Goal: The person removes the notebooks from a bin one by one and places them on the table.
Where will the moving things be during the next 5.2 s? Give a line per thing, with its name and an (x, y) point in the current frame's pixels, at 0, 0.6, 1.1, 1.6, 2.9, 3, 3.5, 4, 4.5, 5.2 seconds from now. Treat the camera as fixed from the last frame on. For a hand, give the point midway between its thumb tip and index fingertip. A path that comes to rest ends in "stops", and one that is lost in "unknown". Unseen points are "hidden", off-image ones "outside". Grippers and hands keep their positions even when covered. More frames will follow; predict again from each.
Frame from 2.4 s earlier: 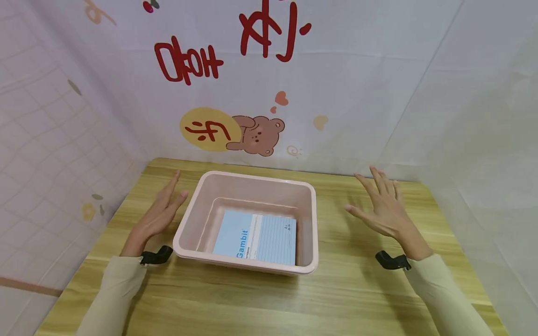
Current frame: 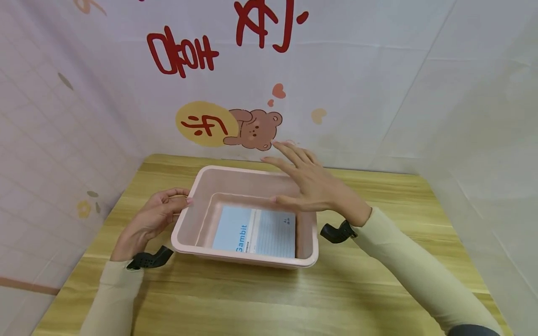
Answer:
light blue Gambit notebook: (255, 231) (255, 231) (255, 231) (255, 231) (258, 233) (257, 233) (257, 231) (257, 229) (258, 226) (254, 216)
right hand: (268, 179) (238, 193) (224, 217) (220, 236) (225, 246) (225, 246) (220, 246) (224, 244) (220, 243) (211, 230)

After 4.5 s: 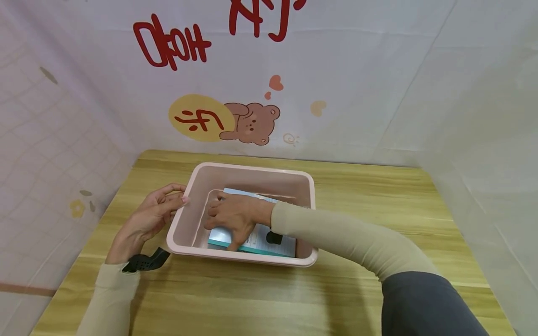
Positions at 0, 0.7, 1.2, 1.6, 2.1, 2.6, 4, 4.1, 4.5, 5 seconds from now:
light blue Gambit notebook: (255, 225) (250, 216) (246, 212) (251, 204) (259, 192) (278, 171) (352, 168) (351, 172) (348, 183) (345, 190)
right hand: (217, 242) (206, 229) (204, 214) (213, 195) (230, 163) (259, 132) (337, 137) (337, 140) (332, 153) (327, 162)

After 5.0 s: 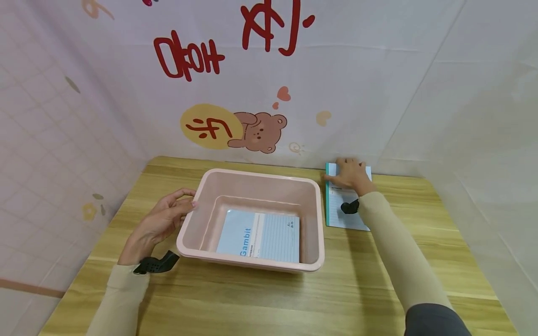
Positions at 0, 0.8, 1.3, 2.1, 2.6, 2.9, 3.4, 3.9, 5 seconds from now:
right hand: (331, 170) (330, 175) (328, 169) (319, 156) (299, 159) (283, 164) (257, 180) (233, 208) (226, 249)

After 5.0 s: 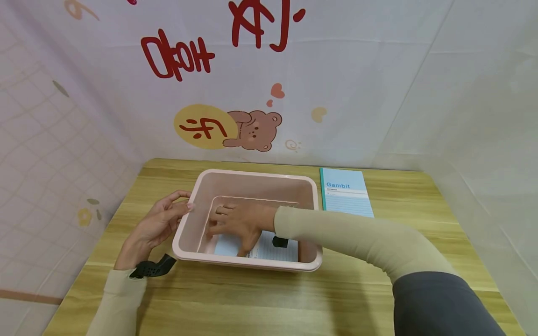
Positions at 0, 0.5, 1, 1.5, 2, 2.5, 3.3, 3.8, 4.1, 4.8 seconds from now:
light blue Gambit notebook: (257, 236) (258, 236) (258, 232) (258, 229) (257, 227) (254, 223) (255, 211) (255, 202) (259, 189) (297, 160)
right hand: (222, 250) (227, 250) (225, 248) (221, 245) (216, 241) (213, 234) (208, 209) (214, 185) (218, 164) (264, 120)

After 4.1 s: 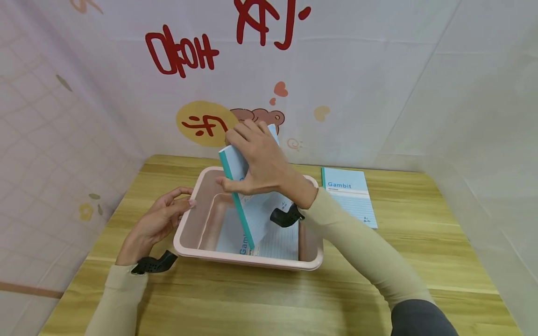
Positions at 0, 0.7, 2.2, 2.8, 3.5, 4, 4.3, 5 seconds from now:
light blue Gambit notebook: (262, 187) (299, 157) (398, 181) (405, 196) (399, 201) stops
right hand: (222, 162) (268, 118) (379, 153) (386, 166) (374, 175) (375, 173) (371, 173) (357, 166)

